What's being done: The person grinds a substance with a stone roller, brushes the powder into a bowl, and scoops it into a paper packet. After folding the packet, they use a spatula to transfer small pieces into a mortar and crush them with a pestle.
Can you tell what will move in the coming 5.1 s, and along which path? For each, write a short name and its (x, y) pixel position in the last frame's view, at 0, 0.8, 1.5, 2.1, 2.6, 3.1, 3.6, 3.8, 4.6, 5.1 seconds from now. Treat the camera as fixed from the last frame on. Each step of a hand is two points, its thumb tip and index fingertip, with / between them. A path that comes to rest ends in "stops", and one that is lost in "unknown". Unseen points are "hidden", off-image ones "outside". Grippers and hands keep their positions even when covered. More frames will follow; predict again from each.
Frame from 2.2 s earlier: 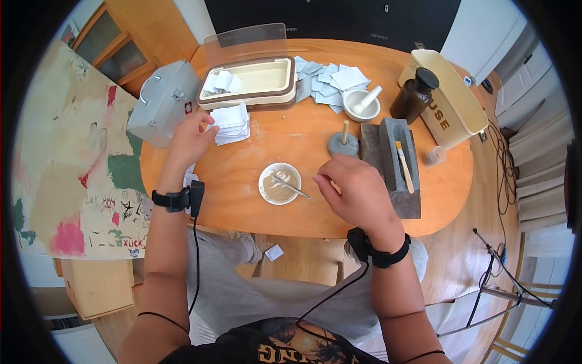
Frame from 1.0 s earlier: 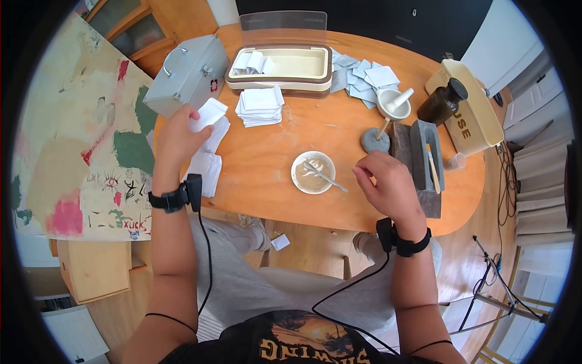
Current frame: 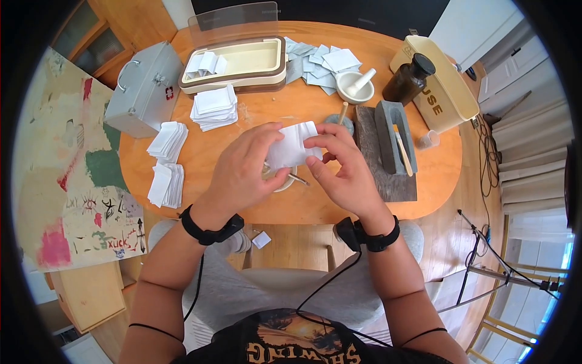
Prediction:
white paper packet: (293, 146) (246, 128) (250, 139) (253, 145) (254, 147) (253, 149) (249, 149) (249, 149) (258, 143) (244, 141)
thin metal spatula: (298, 178) (286, 171) (283, 166) (287, 160) (298, 165) (298, 171) (291, 171) (289, 170) (282, 148) (293, 156)
left hand: (282, 169)/(280, 137) (239, 148)/(236, 112) (240, 158)/(243, 126) (240, 160)/(246, 131) (239, 161)/(248, 134) (238, 162)/(246, 135) (234, 163)/(243, 136) (233, 164)/(242, 136) (248, 162)/(252, 129) (245, 160)/(244, 126)
right hand: (307, 160)/(306, 143) (302, 185)/(318, 186) (298, 162)/(307, 166) (303, 160)/(310, 164) (315, 160)/(326, 166) (316, 166)/(326, 173) (306, 167)/(312, 181) (305, 166)/(309, 181) (307, 154)/(314, 162) (310, 160)/(321, 168)

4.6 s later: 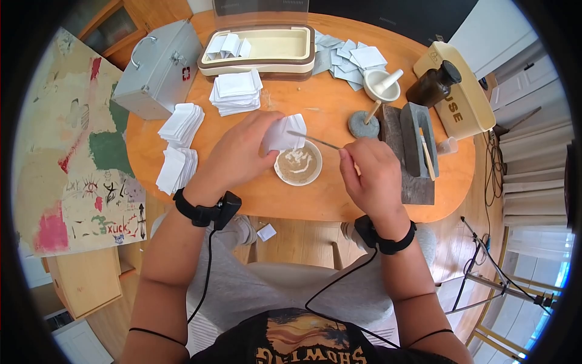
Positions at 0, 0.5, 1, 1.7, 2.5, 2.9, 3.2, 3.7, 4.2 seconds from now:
white paper packet: (286, 133) (272, 130) (273, 134) (276, 144) (279, 152) (276, 147) (273, 134) (286, 137) (289, 134)
thin metal spatula: (315, 140) (322, 150) (305, 157) (316, 156) (321, 175) (313, 163) (331, 153) (329, 143) (317, 140)
left hand: (273, 153)/(280, 117) (271, 150)/(273, 113) (267, 151)/(271, 116) (264, 164)/(272, 132) (265, 172)/(274, 141) (263, 168)/(272, 136) (263, 156)/(266, 123) (274, 156)/(277, 121) (282, 158)/(280, 117)
right hand: (342, 149)/(349, 158) (341, 155)/(351, 165) (332, 158)/(341, 164) (335, 161)/(345, 167) (338, 175)/(345, 182) (333, 163)/(339, 179) (351, 154)/(354, 173) (358, 147)/(363, 169) (349, 155)/(357, 160)

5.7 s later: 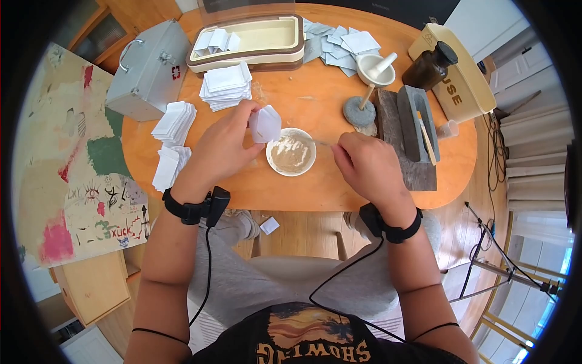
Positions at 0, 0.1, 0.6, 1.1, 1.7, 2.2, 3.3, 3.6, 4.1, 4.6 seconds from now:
thin metal spatula: (316, 141) (307, 150) (321, 159) (306, 154) (308, 131) (325, 114) (323, 157) (322, 152) (316, 147) (321, 149)
right hand: (335, 150)/(347, 155) (333, 151)/(345, 156) (344, 158)/(353, 165) (325, 153)/(335, 171) (337, 139)/(345, 159) (352, 138)/(361, 149) (344, 160)/(353, 164) (340, 154)/(349, 159) (336, 152)/(348, 157) (340, 155)/(354, 161)

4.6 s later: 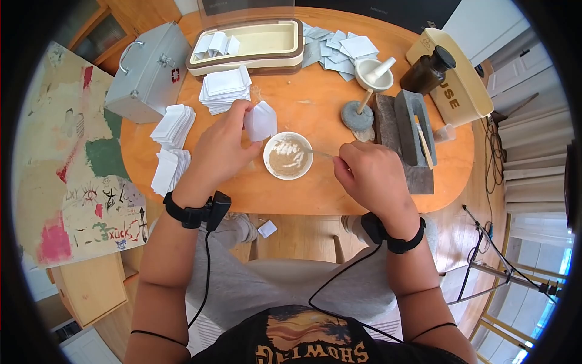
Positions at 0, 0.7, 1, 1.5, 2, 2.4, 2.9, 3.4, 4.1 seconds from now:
white paper packet: (260, 121) (262, 124) (266, 133) (263, 133) (259, 128) (263, 127) (255, 123) (261, 135) (264, 135)
thin metal spatula: (319, 153) (315, 167) (312, 170) (297, 161) (311, 134) (296, 135) (295, 159) (303, 160) (313, 170)
left hand: (255, 142)/(249, 110) (256, 144)/(250, 111) (257, 150)/(255, 117) (254, 150)/(253, 117) (250, 148)/(248, 115) (257, 147)/(251, 112) (249, 144)/(245, 111) (258, 148)/(260, 113) (255, 150)/(260, 116)
right hand: (338, 159)/(352, 165) (334, 172)/(343, 177) (331, 169)/(343, 178) (317, 165)/(322, 180) (339, 141)/(345, 163) (331, 149)/(342, 157) (321, 163)/(331, 166) (322, 162)/(334, 164) (335, 169)/(346, 178)

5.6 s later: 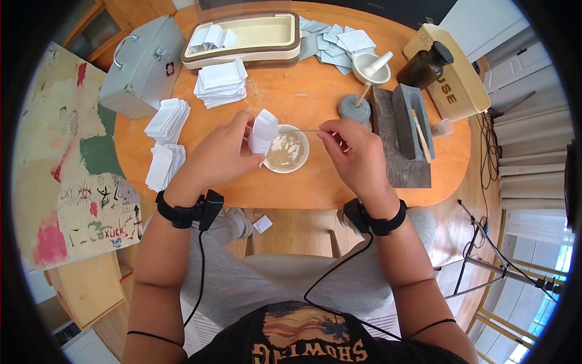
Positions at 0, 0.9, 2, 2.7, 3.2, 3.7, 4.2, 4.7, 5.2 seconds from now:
thin metal spatula: (302, 130) (319, 142) (316, 150) (311, 152) (308, 149) (322, 160) (297, 158) (305, 148) (305, 125)
right hand: (319, 137)/(326, 131) (336, 144)/(340, 140) (333, 145)/(338, 141) (323, 148)/(326, 144) (321, 149)/(318, 148) (342, 159)/(341, 157) (316, 168)/(316, 164) (332, 157)/(330, 155) (340, 143)/(337, 137)

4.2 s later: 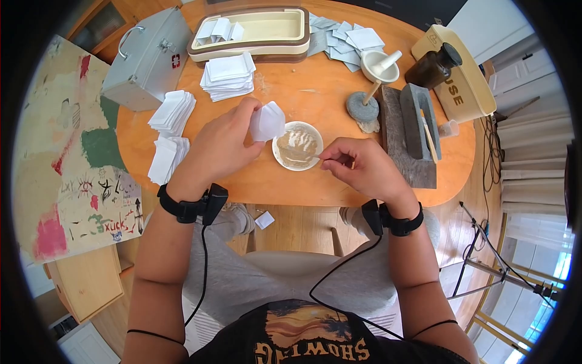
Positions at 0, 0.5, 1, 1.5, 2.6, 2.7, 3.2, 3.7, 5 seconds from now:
white paper packet: (267, 121) (268, 120) (271, 120) (268, 117) (262, 112) (263, 112) (262, 115) (275, 123) (258, 103)
thin metal spatula: (306, 154) (313, 145) (315, 120) (314, 114) (329, 157) (318, 159) (312, 143) (310, 122) (320, 137)
left hand: (257, 144)/(255, 108) (257, 143)/(255, 107) (260, 141)/(257, 107) (258, 139)/(255, 105) (257, 135)/(253, 102) (258, 136)/(254, 101) (255, 138)/(252, 103) (264, 144)/(262, 110) (255, 128)/(250, 94)
right hand: (325, 164)/(324, 160) (340, 154)/(338, 152) (349, 140)/(347, 134) (349, 140)/(346, 132) (352, 158)/(351, 156) (344, 161)/(344, 159) (340, 146)/(337, 145) (343, 140)/(340, 135) (344, 154)/(342, 149)

